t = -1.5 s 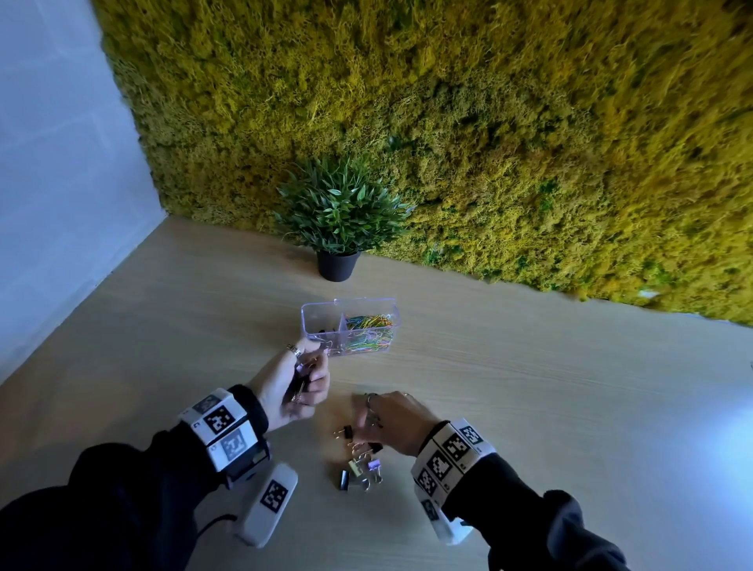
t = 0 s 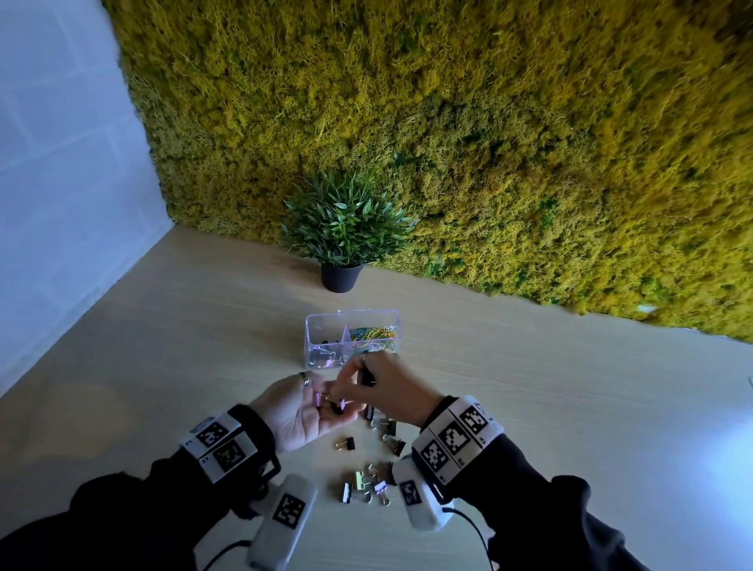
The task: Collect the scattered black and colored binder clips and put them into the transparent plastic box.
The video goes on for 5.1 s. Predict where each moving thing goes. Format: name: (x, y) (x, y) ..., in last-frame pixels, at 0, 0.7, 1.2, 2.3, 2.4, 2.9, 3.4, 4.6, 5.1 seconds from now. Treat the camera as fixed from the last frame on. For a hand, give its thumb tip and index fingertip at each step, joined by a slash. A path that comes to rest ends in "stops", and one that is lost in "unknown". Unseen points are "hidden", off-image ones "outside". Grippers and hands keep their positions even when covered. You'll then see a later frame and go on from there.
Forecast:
bunch of black and pink binder clips: (329, 403) (323, 329) (331, 336) hidden hidden hidden hidden hidden hidden
bunch of black binder clips: (367, 377) hidden hidden (375, 355) (348, 345) (338, 339) hidden hidden hidden
bunch of mixed binder clips: (352, 484) (352, 484) (352, 484) (352, 484) (352, 484) (352, 484) (352, 484) (355, 436) (332, 383)
bunch of black binder clips: hidden hidden hidden hidden hidden hidden (401, 431) (414, 430) (435, 417)
left hand: (332, 386)/(355, 388) (316, 316)/(333, 319) (314, 348)/(323, 293) (328, 366)/(331, 332) (329, 362)/(331, 331) (328, 364)/(327, 332) (332, 357)/(316, 310) (355, 435)/(360, 419) (335, 377)/(335, 373)
right hand: (333, 385)/(337, 392) (373, 346)/(385, 310) (375, 350)/(387, 317) (362, 339)/(356, 334) (344, 335)/(344, 331) (344, 324)/(336, 326) (411, 354)/(398, 349) (397, 441)/(411, 431) (431, 414)/(447, 414)

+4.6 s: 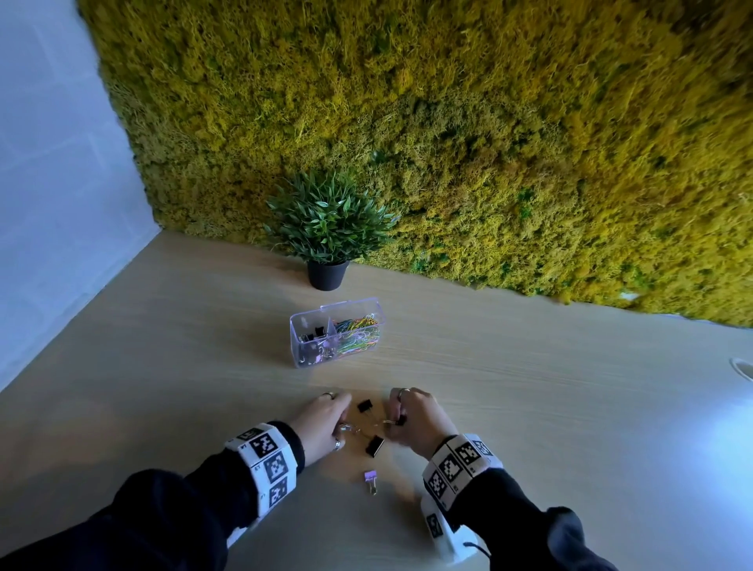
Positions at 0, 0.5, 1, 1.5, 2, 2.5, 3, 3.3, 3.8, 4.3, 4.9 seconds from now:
bunch of mixed binder clips: (342, 427) (316, 376) (305, 363) (287, 334) (312, 333) hidden hidden hidden hidden hidden hidden
bunch of black binder clips: (399, 419) (419, 406) (425, 401) (428, 391) (411, 385) (388, 373) hidden hidden hidden hidden hidden
pair of black binder clips: (374, 446) (374, 446) (374, 446) (374, 446) (374, 446) (374, 446) (374, 446) (374, 446) (374, 448) (389, 451) (408, 440)
left hand: (342, 426)/(346, 411) (319, 370)/(319, 365) (318, 358)/(312, 363) (293, 314)/(324, 314) (291, 316)/(290, 296) (319, 374)/(317, 342) (317, 369)/(313, 340) (307, 365)/(313, 330) (347, 396)/(383, 376) (345, 416)/(358, 406) (366, 466)/(366, 455)
right hand: (384, 432)/(397, 421) (417, 404)/(431, 402) (418, 385)/(428, 393) (417, 369)/(416, 374) (398, 363)/(394, 361) (378, 360)/(376, 352) (338, 324)/(335, 330) (388, 333)/(363, 330) (365, 492)/(356, 439) (373, 470)/(381, 455) (395, 451)/(394, 441)

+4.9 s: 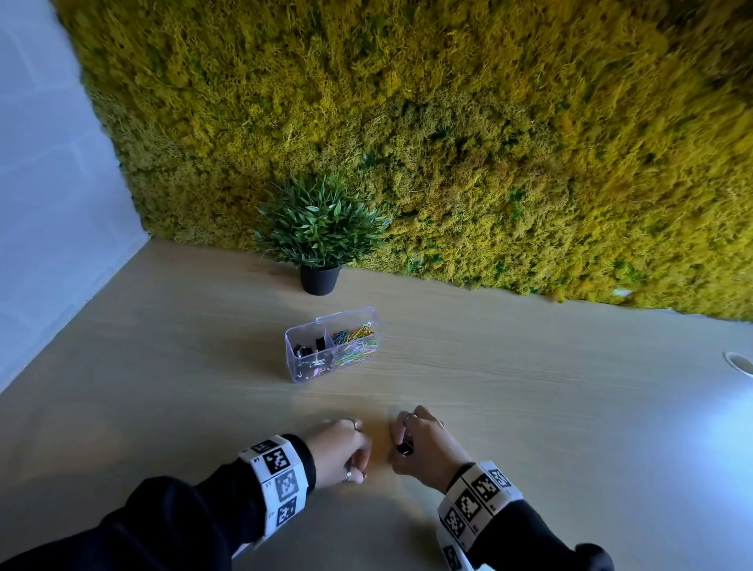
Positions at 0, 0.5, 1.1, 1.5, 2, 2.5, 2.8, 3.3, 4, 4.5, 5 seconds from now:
transparent plastic box: (332, 346) (332, 346) (332, 346) (332, 346) (335, 343) (351, 353) (350, 346) (351, 352) (350, 348) (345, 350) (359, 328)
pair of black binder clips: (405, 445) (405, 428) (402, 388) (402, 387) (421, 392) (355, 374) (331, 363) hidden hidden hidden hidden
left hand: (363, 473)/(363, 462) (340, 453)/(348, 457) (293, 329)/(302, 332) (263, 306)/(300, 335) (316, 376)/(312, 328) (318, 379)/(332, 348) (316, 375)/(331, 344) (322, 381)/(330, 345) (322, 380)/(328, 341) (320, 369)/(333, 333) (329, 327)/(343, 298)
right hand: (392, 457)/(391, 447) (403, 428)/(398, 416) (392, 369)/(395, 376) (389, 363)/(385, 364) (400, 370)/(408, 369) (342, 364)/(343, 351) (324, 349)/(320, 341) (373, 372)/(359, 357) (403, 345)/(379, 338) (395, 341)/(357, 338) (369, 310)/(377, 315)

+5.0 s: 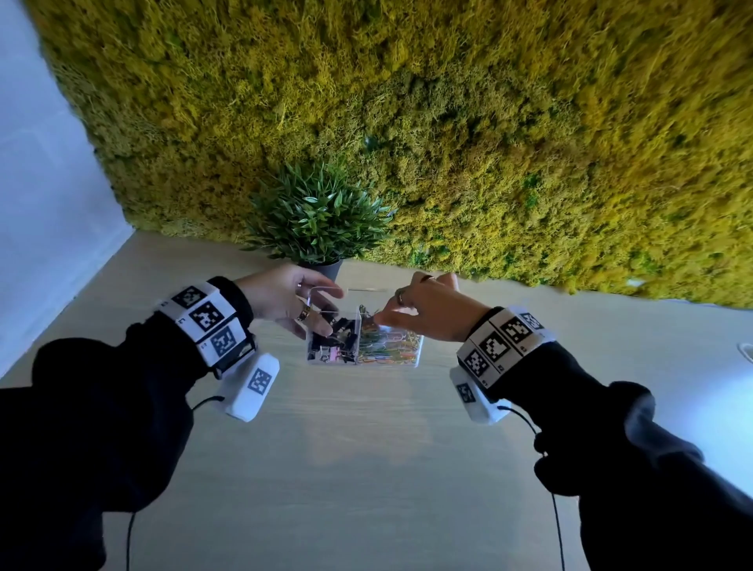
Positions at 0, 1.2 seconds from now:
transparent plastic box: (365, 336) (359, 359)
left hand: (333, 338)/(346, 300) (327, 369)/(319, 304)
right hand: (375, 313)/(383, 317) (382, 365)/(408, 325)

